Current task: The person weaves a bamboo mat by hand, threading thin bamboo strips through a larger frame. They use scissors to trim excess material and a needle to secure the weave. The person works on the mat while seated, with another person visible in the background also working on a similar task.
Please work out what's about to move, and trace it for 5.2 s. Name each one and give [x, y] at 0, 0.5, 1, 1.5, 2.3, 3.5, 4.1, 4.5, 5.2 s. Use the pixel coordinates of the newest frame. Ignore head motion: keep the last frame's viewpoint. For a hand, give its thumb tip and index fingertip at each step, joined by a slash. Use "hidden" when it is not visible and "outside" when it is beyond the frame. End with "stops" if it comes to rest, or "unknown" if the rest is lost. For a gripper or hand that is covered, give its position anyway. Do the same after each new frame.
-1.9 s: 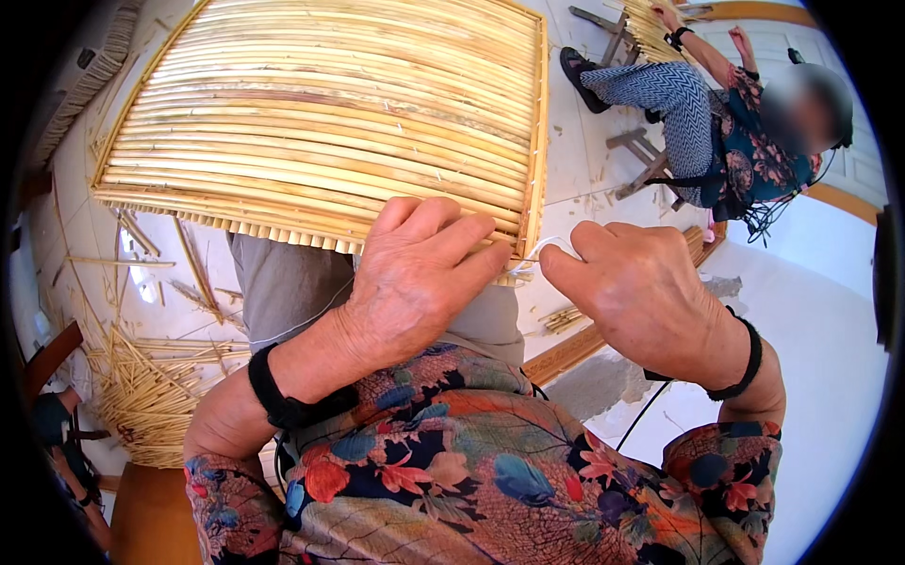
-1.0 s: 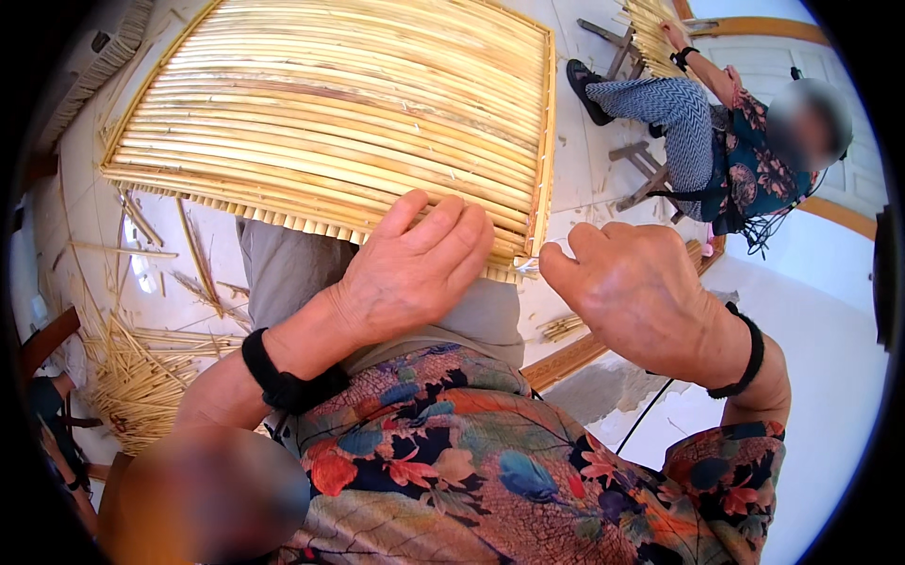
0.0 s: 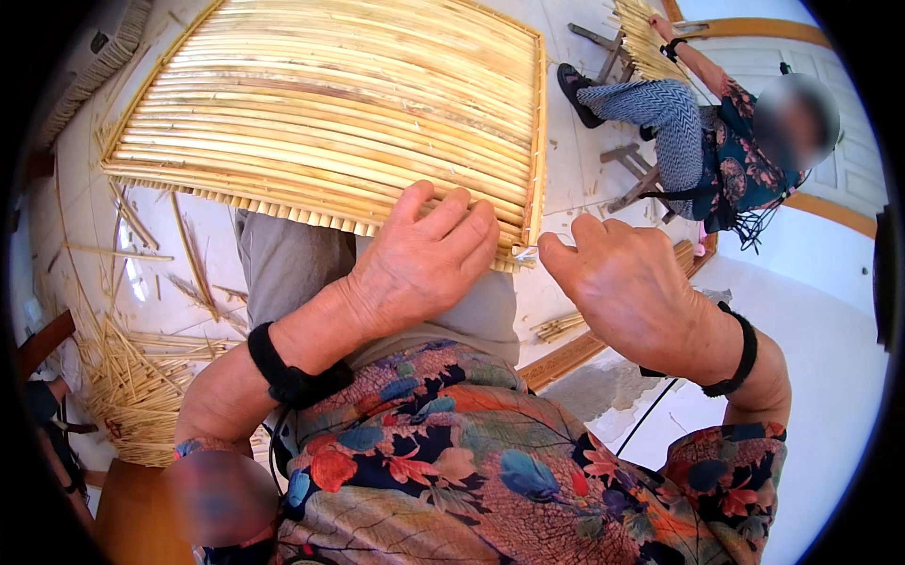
bamboo stalk mat: [344, 103] [336, 101] [332, 100] [329, 103] [321, 93] [354, 66] [747, 45] [624, 174] [455, 174]
white thread: [525, 254] [515, 255] [507, 255] [509, 240] [514, 227] [539, 187] [785, 75] [627, 157] [536, 209]
left hand: [465, 262]/[488, 224] [453, 260]/[472, 229] [446, 262]/[466, 231] [442, 261]/[459, 227] [456, 255]/[470, 222] [473, 230]/[493, 176] [688, 180]/[792, 85] [593, 190]/[604, 148] [511, 252]/[516, 213]
right hand: [589, 280]/[573, 259] [568, 273]/[573, 266] [557, 272]/[562, 265] [540, 266]/[543, 261] [542, 260]/[543, 253] [586, 169]/[584, 143] [732, 213]/[748, 171] [595, 296]/[603, 294] [577, 286]/[584, 257]

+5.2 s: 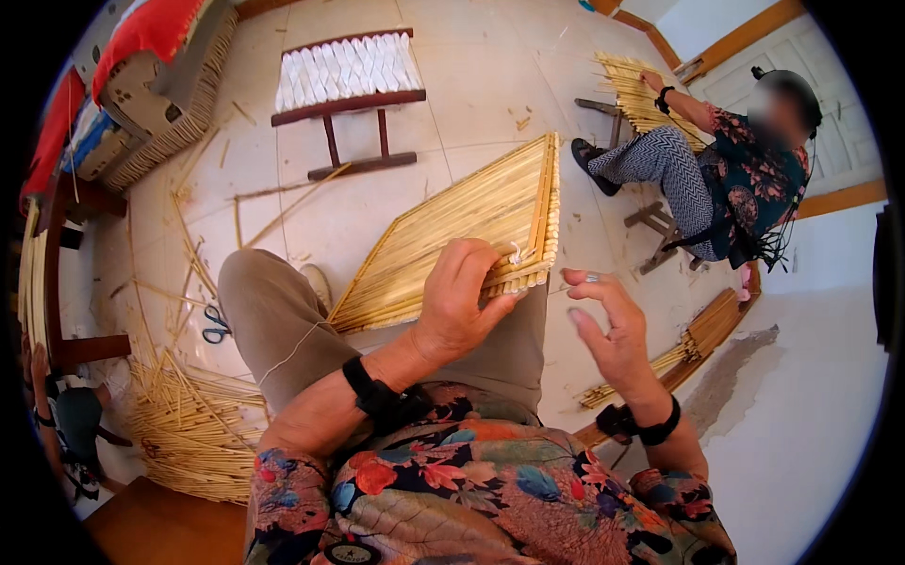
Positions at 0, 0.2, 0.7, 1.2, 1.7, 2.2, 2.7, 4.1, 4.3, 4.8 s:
bamboo stalk mat: [452, 233] [455, 230] [456, 244] [435, 252] [435, 254] [438, 258] [439, 243] [397, 128] [395, 119] [392, 117]
white thread: [518, 254] [519, 267] [521, 323] [517, 321] [513, 319] [522, 334] [511, 298] [378, 175] [390, 181] [419, 195]
left hand: [506, 293]/[498, 256] [510, 304]/[500, 263] [511, 319]/[513, 304] [493, 343]/[493, 330] [495, 342]/[493, 332] [490, 348]/[495, 332] [504, 335]/[498, 286] [353, 199]/[322, 157] [352, 178]/[318, 140] [343, 169]/[307, 137]
right hand: [568, 319]/[569, 291] [523, 309]/[519, 282] [537, 337]/[529, 325] [545, 329]/[537, 328] [529, 272]/[509, 306] [542, 290]/[519, 319] [529, 255]/[506, 292] [397, 181]/[398, 189] [397, 168]/[395, 178] [355, 160]/[364, 186]

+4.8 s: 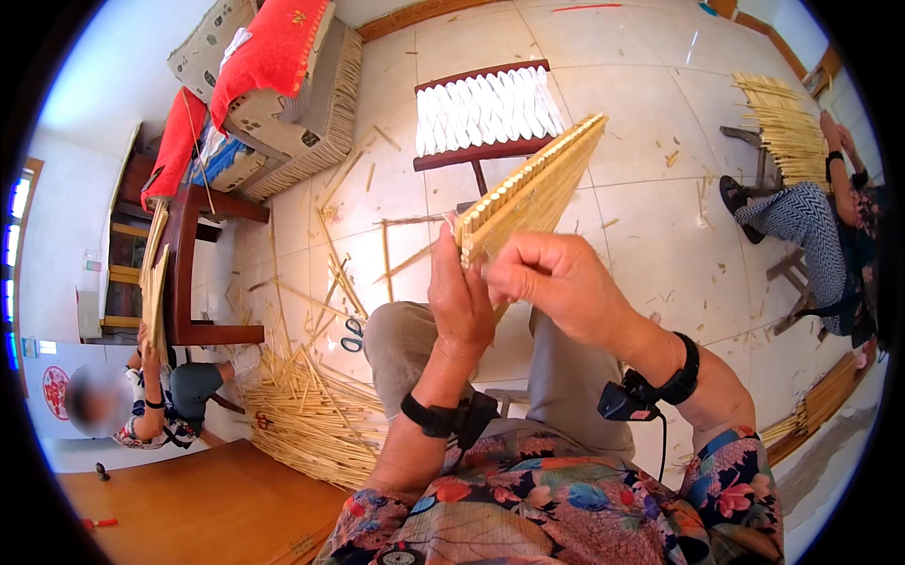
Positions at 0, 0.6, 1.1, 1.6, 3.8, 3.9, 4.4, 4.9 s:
bamboo stalk mat: [532, 198] [560, 273] [557, 289] [552, 290] [619, 433] [614, 419] [546, 389] [539, 368]
white thread: [556, 297] [586, 310] [657, 347] [671, 342] hidden hidden [419, 404] [456, 422]
left hand: [483, 255]/[445, 217] [591, 340]/[579, 303] [622, 365]/[626, 334] [630, 357]/[636, 330] [499, 354]/[479, 297] [499, 350]/[481, 299] [420, 393]/[422, 381] [439, 404]/[445, 411]
right hand: [491, 272]/[501, 295] [653, 355]/[652, 366] [703, 343]/[694, 354] [717, 314]/[705, 329] [329, 396]/[352, 384] [349, 377]/[367, 371] [435, 426]/[440, 420] [475, 447]/[479, 440]

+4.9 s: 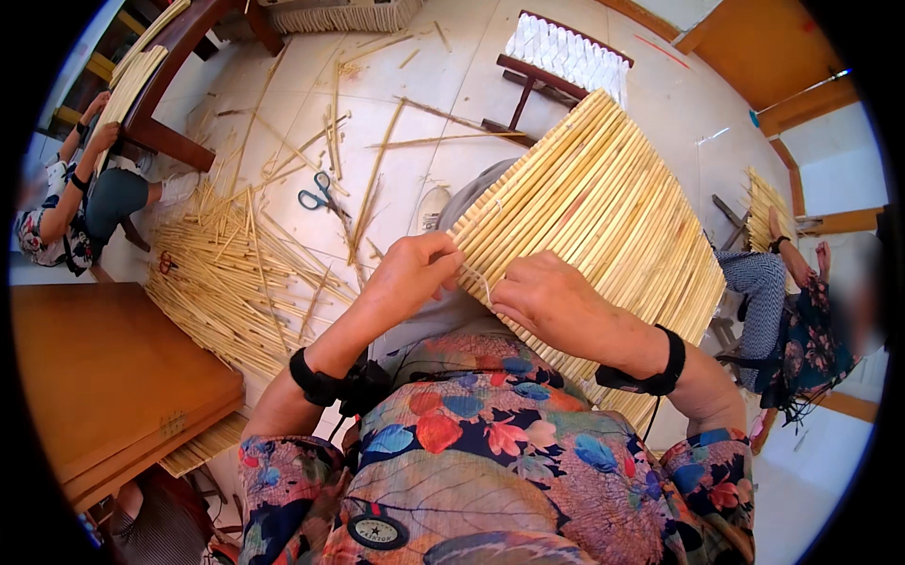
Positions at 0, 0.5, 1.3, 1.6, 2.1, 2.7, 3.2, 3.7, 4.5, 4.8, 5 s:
white thread: [478, 280] [474, 278] [468, 273] [468, 272] [468, 268] [472, 262] [473, 262] [469, 270] [465, 266] [476, 262] [483, 269]
left hand: [459, 257]/[456, 270] [462, 274]/[452, 270] [449, 269]/[446, 266] [448, 268]/[448, 267] [450, 267]/[449, 266] [451, 262]/[445, 258] [450, 262]/[447, 260] [448, 271]/[443, 270] [447, 271]/[443, 266] [450, 269]/[448, 267] [465, 271]/[464, 274]
right hand: [500, 310]/[507, 303] [510, 293]/[511, 285] [488, 260]/[476, 234] [491, 261]/[482, 239] [493, 269]/[488, 256] [488, 266]/[485, 255] [502, 266]/[500, 258] [500, 273]/[500, 267] [496, 263]/[498, 261] [505, 263]/[510, 255] [506, 272]/[513, 264]

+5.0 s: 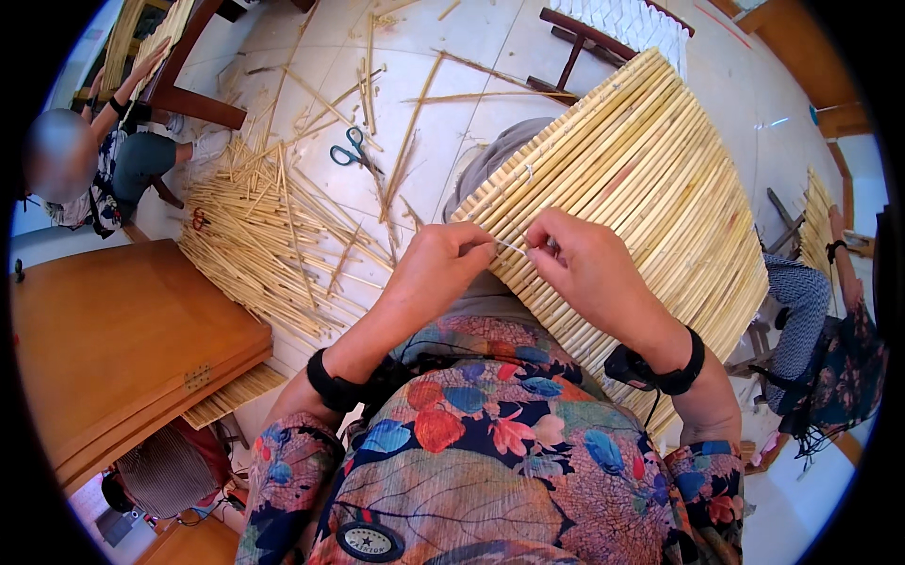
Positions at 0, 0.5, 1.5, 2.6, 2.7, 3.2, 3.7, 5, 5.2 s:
white thread: [509, 246] [488, 253] [486, 247] [490, 249] [488, 249] [489, 250] [492, 248] [450, 234] [450, 234]
left hand: [488, 246]/[488, 248] [491, 257]/[490, 257] [471, 226]/[477, 227] [464, 237]/[461, 232] [465, 237]/[462, 232] [464, 239]/[461, 235] [463, 239]/[463, 234] [385, 189]/[382, 194] [380, 186]/[371, 182]
right hand: [533, 253]/[542, 245] [499, 283]/[494, 270] [514, 231]/[509, 227] [506, 240]/[495, 213] [506, 244]/[499, 222] [514, 241]/[512, 223] [511, 244]/[508, 225] [526, 284]/[496, 240] [527, 288]/[498, 254]

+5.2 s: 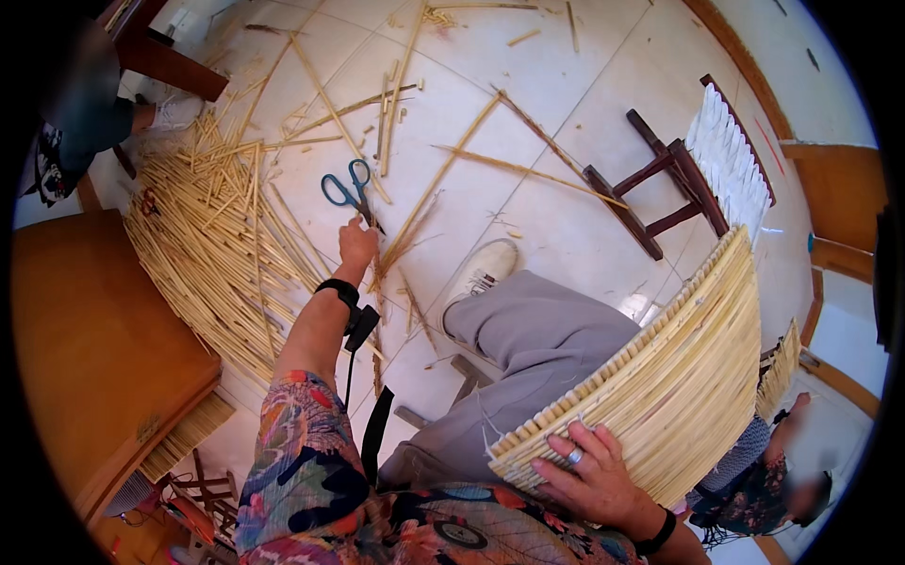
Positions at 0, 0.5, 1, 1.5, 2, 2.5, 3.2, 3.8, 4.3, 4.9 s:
bamboo stalk mat: [658, 405] [664, 401] [662, 396] [646, 377] stops
blue-handled scissors: [358, 202] [358, 202] [358, 231] [351, 304] outside outside outside outside outside outside
white thread: [486, 427] [486, 427] [486, 427] [486, 427] [486, 427] [486, 427] [504, 414] [482, 482] [490, 495] [487, 500]
left hand: [371, 229]/[361, 219] [366, 228]/[362, 228] [373, 235]/[363, 246] [327, 283]/[328, 274] [439, 529]/[448, 532] [491, 541]/[497, 536] [470, 431]/[474, 420] [442, 493]/[449, 487] [454, 509]/[461, 504] [452, 513]/[460, 508]
right hand: [547, 488]/[535, 466] [555, 495]/[537, 476] [560, 492]/[540, 473] [569, 468]/[562, 461] [549, 547]/[542, 561] [554, 546]/[549, 549] [570, 543]/[581, 502] [523, 559]/[518, 521] [501, 564]/[495, 524] outside/[493, 529]

